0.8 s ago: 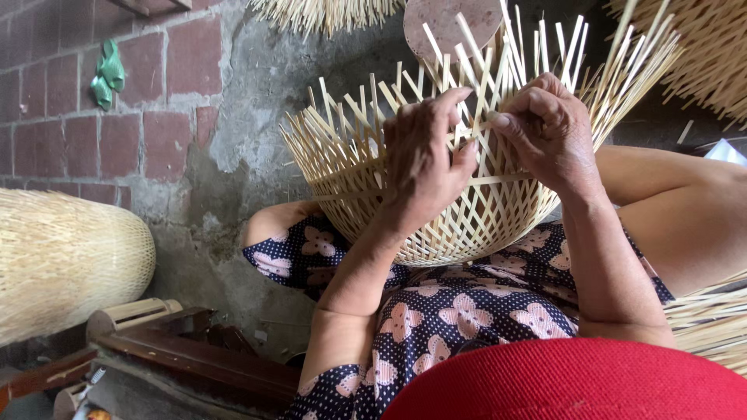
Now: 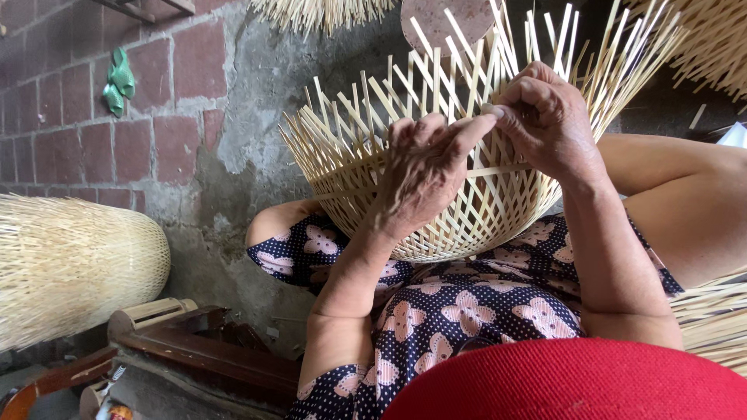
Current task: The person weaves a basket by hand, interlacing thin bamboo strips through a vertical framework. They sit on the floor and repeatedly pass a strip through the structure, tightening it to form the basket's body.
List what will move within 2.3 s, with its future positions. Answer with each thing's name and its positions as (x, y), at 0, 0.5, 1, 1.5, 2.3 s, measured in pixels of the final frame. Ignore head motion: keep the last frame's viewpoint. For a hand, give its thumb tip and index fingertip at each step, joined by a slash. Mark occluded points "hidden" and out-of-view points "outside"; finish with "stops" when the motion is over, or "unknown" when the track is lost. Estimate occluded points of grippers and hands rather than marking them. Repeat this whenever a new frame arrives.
partly woven bamboo basket: (458, 170) (447, 167) (438, 165) (426, 161) (420, 168)
left hand: (469, 139)/(489, 123) (470, 138)/(486, 118) (433, 183)/(401, 120) (434, 176)/(391, 120) (432, 166)/(392, 131)
right hand: (489, 112)/(502, 115) (486, 108)/(506, 116) (505, 102)/(511, 112) (574, 112)/(601, 51) (553, 105)/(565, 49)

